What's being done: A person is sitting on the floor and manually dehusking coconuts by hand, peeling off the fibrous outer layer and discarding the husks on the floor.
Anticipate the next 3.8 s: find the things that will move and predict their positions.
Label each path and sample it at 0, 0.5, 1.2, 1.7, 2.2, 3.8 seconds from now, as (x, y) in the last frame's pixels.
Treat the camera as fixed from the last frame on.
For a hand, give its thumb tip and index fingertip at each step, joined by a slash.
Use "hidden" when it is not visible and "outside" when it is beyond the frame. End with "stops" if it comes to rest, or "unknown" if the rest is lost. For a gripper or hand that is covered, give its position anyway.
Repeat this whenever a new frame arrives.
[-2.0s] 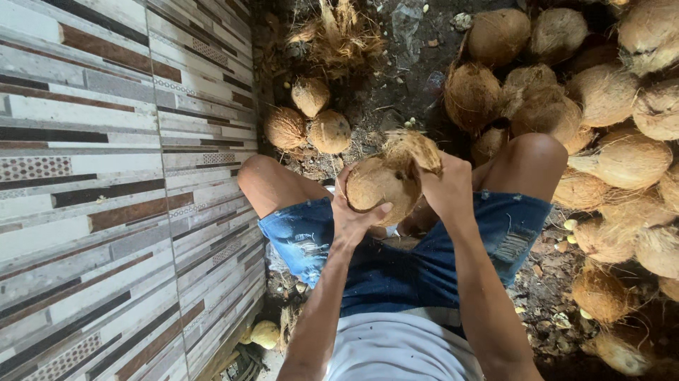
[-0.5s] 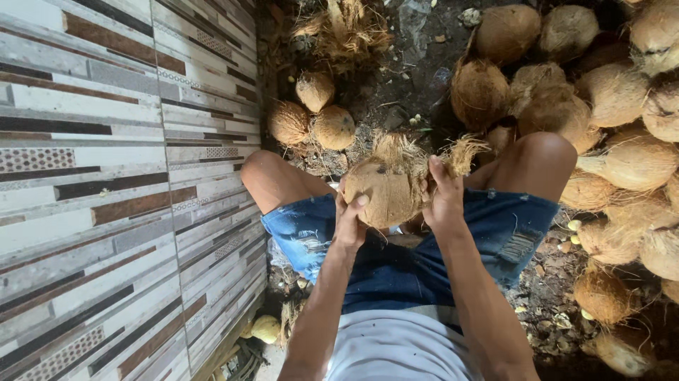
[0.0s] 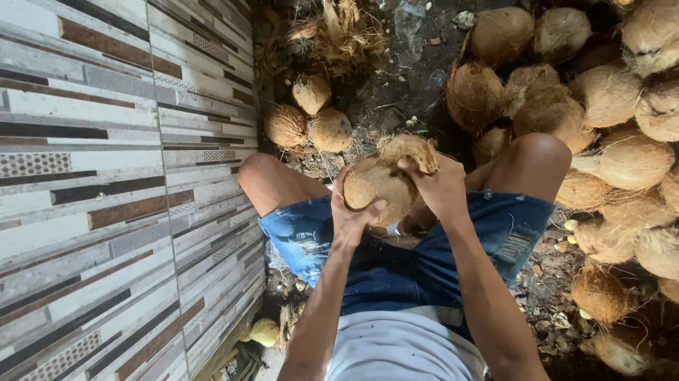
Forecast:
partly husked coconut: (381, 188) (382, 195) (377, 185) (356, 173) (343, 164) (368, 202)
clump of coconut husk fibers: (418, 152) (450, 169) (430, 150) (444, 165) (445, 173) (379, 132)
left hand: (388, 210)/(353, 168) (363, 202)/(361, 177) (358, 191)/(347, 170) (326, 178)/(340, 165) (310, 173)/(326, 159) (326, 186)/(353, 178)
right hand: (402, 163)/(422, 186) (422, 174)/(431, 165) (398, 181)/(409, 168) (425, 172)/(394, 172) (451, 186)/(427, 200) (390, 165)/(392, 124)

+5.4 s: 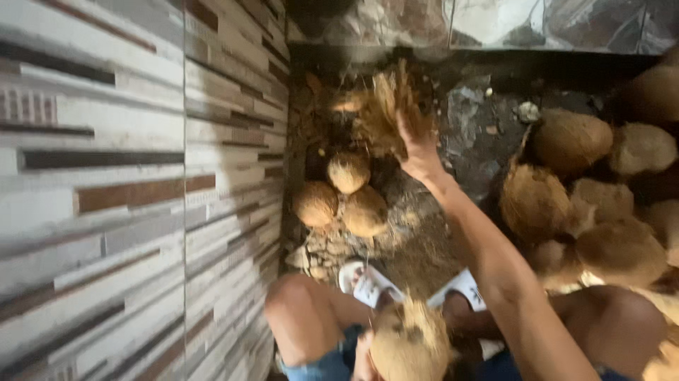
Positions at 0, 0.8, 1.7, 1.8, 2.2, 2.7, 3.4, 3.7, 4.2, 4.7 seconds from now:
partly husked coconut: hidden (453, 358) outside outside outside (441, 375) (434, 363) (442, 380) stops
clump of coconut husk fibers: (403, 106) (414, 168) hidden hidden hidden hidden hidden hidden hidden hidden
right hand: (402, 144)/(399, 101) (482, 344)/(484, 305) outside outside outside outside (495, 374)/(501, 378) (495, 364)/outside (501, 355)/(492, 366) (501, 380)/(495, 363)

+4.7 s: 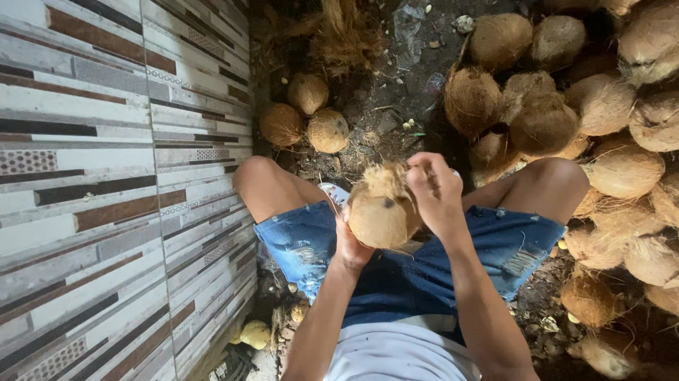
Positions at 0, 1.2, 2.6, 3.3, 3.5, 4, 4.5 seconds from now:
right hand: (414, 173)/(412, 167) (421, 183)/(419, 153) (421, 182)/(419, 189) (432, 180)/(424, 194) (426, 173)/(420, 178) (407, 185)/(413, 176) (420, 172)/(417, 180)

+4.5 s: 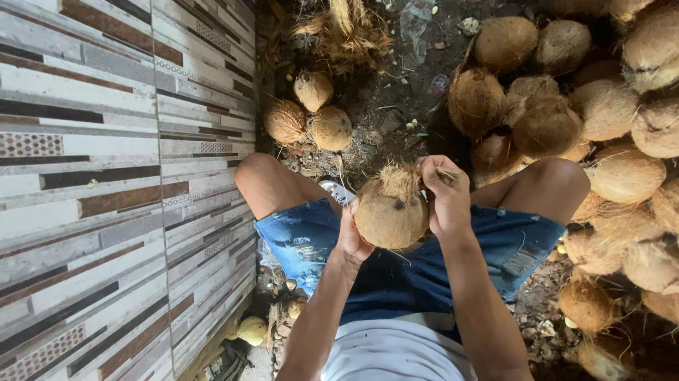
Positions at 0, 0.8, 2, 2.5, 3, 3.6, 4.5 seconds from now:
partly husked coconut: (390, 213) (386, 218) (378, 212) (379, 214) (385, 194) (389, 203) (386, 205)
left hand: (356, 197)/(382, 194) (350, 201)/(376, 197) (344, 202)/(362, 193) (338, 198)/(371, 181) (352, 190)/(378, 183) (356, 197)/(382, 188) (351, 200)/(375, 189)
right hand: (423, 167)/(420, 175) (428, 173)/(423, 178) (405, 179)/(403, 185) (426, 177)/(416, 193) (409, 215)/(415, 190) (427, 184)/(419, 203) (427, 172)/(424, 187)

